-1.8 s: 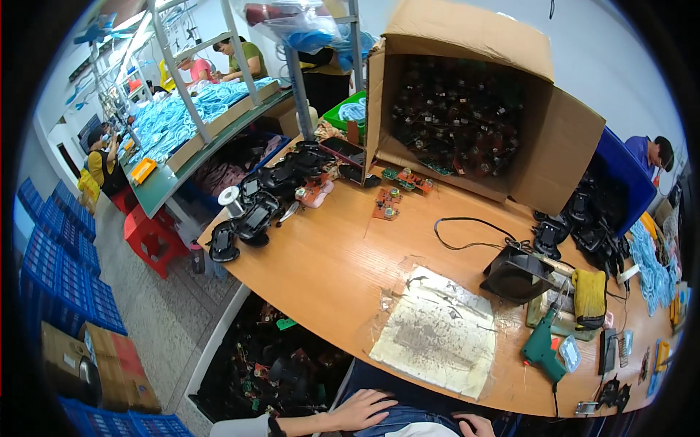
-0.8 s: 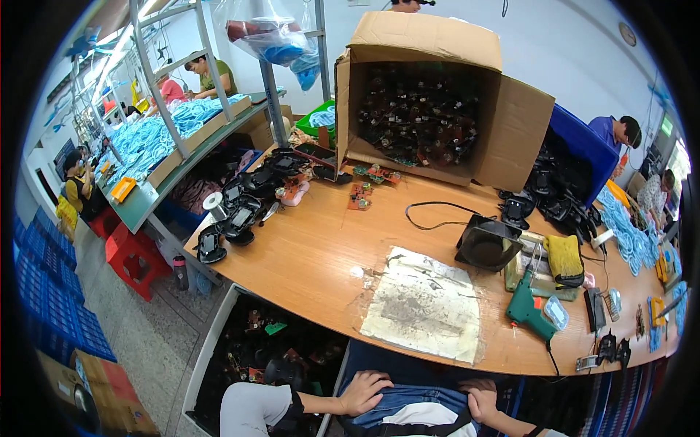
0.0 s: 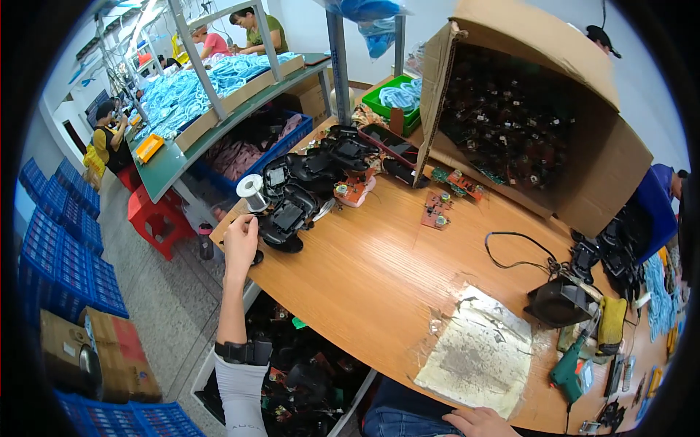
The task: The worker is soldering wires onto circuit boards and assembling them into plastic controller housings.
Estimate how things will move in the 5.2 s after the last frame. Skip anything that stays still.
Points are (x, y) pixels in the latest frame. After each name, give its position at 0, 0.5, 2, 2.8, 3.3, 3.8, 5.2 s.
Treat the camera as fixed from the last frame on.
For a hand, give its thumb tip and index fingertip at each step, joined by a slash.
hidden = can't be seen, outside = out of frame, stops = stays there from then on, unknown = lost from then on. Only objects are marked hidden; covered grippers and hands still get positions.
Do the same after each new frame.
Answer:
black controller shell: (247, 243) (365, 276) (468, 323) (468, 323) hidden hidden hidden
black controller shell: hidden (256, 227) (297, 254) (435, 277) (441, 305) (434, 308) hidden
black controller shell: (288, 216) (288, 216) (288, 216) (288, 216) (292, 226) (364, 281) (455, 321)
black controller shell: hidden hidden hidden hidden hidden (307, 213) (336, 248)
left hand: (251, 218)/(248, 217) (301, 268)/(301, 256) (270, 283)/(257, 261) (361, 295)/(362, 276) (296, 241)/(280, 229) (357, 307)/(332, 275) (335, 304)/(322, 291)
right hand: outside/(452, 418) (435, 387)/(434, 363) (478, 337)/(501, 301) (430, 309)/(426, 290) (444, 332)/(441, 316) (434, 332)/(435, 314) (441, 334)/(441, 319)

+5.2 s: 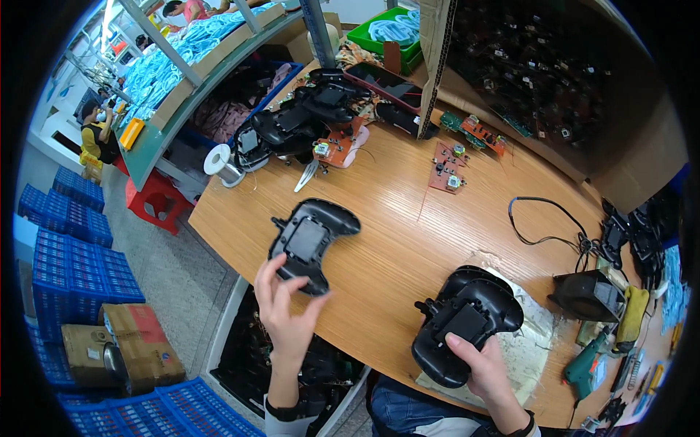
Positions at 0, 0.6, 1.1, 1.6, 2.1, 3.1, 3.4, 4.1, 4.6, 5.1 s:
black controller shell: (307, 241) (472, 314) (493, 331) (485, 321) hidden hidden hidden hidden hidden hidden
black controller shell: (331, 99) (331, 99) (330, 101) (401, 236) (486, 316) (499, 326) (490, 332) (475, 343) (482, 343) (476, 351)
black controller shell: (292, 123) (292, 123) (292, 123) (292, 123) (292, 123) (286, 127) (311, 183) (408, 277) (418, 306) (411, 306)
orange circuit board: (336, 145) (336, 145) (336, 145) (336, 145) (336, 145) (343, 147) (400, 184) hidden hidden hidden
left hand: (324, 293)/(304, 282) (448, 379)/(447, 355) (314, 125)/(316, 112) (342, 293)/(359, 297) (433, 378)/(449, 369) (238, 100)/(240, 96) (268, 98)/(276, 91) (446, 178)/(452, 162) (465, 211)/(479, 197) (448, 213)/(455, 202)
right hand: (447, 337)/(449, 313) (466, 324)/(461, 302) (476, 342)/(474, 313) (472, 333)/(470, 306) (509, 339)/(475, 306) (493, 333)/(479, 312) (486, 334)/(473, 312) (468, 345)/(461, 317) (467, 349)/(460, 319) (452, 358)/(445, 330)

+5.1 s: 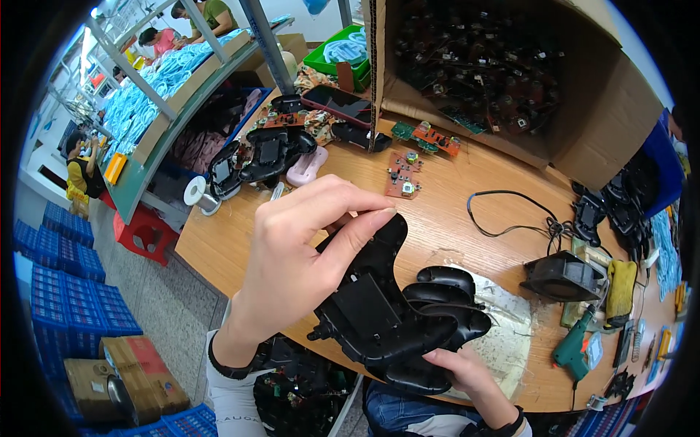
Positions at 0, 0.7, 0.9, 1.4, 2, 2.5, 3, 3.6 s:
black controller shell: (443, 344) (357, 316) (339, 280) stops
black controller shell: (366, 306) (287, 289) (282, 293) (328, 308) (417, 358) (483, 397) (494, 398) (494, 399)
left hand: (373, 217)/(380, 207) (329, 264)/(370, 264) (338, 289)/(382, 294) (395, 298)/(432, 297) (398, 389)/(391, 336) (463, 431)/(471, 397) outside/(474, 415) outside/(467, 418)
right hand: (421, 353)/(415, 328) (347, 313)/(369, 262) (370, 293)/(404, 250) (353, 309)/(356, 243) (414, 373)/(420, 325) (469, 395)/(488, 390) (468, 404)/(476, 417) (468, 409)/(468, 411)

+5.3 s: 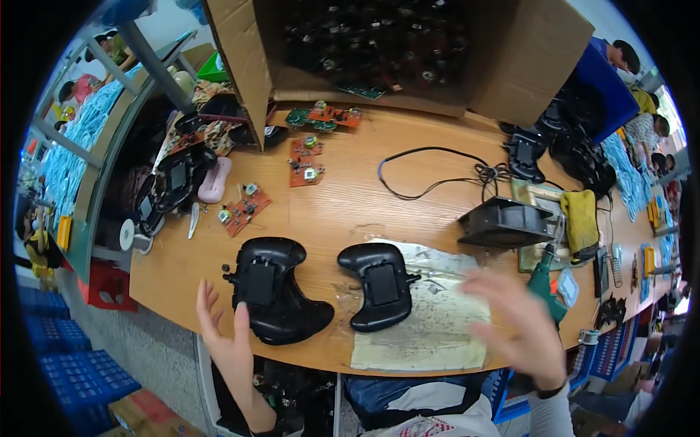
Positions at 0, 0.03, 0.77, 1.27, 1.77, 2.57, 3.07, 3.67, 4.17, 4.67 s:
black controller shell: (381, 285) (381, 285) (401, 284) (431, 302) (432, 307) hidden hidden hidden hidden hidden
black controller shell: (262, 283) (262, 283) (311, 301) (366, 311) stops
black controller shell: (180, 175) (180, 175) (180, 175) (180, 175) (185, 173) (424, 318) (443, 315) (445, 313) (438, 317) hidden
black controller shell: hidden hidden hidden hidden hidden (171, 189) (189, 178) (182, 206) (271, 264) (471, 299)
left hand: (241, 307)/(204, 282) (246, 304)/(207, 277) (306, 315)/(267, 276) (360, 326)/(321, 278) (179, 209)/(174, 194) (366, 372)/(362, 354) (189, 205)/(183, 200) (219, 277)/(220, 275) (313, 350)/(323, 349) (175, 213)/(165, 198)
right hand: (470, 334)/(466, 288) (448, 339)/(442, 294) (427, 290)/(425, 257) (455, 307)/(450, 284) (458, 328)/(453, 308) (443, 329)/(477, 256) (467, 297)/(463, 270) (463, 299)/(463, 271) (453, 324)/(460, 272) (482, 302)/(489, 267)

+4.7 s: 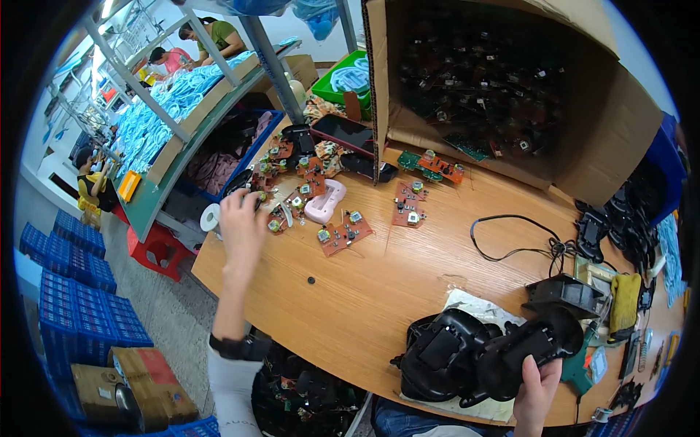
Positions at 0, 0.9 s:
black controller shell: (525, 353) (504, 343)
black controller shell: (237, 192) (387, 301)
left hand: (269, 214)/(263, 198) (381, 370)/(391, 373)
right hand: (528, 360)/(540, 331) (498, 356)/(508, 321)

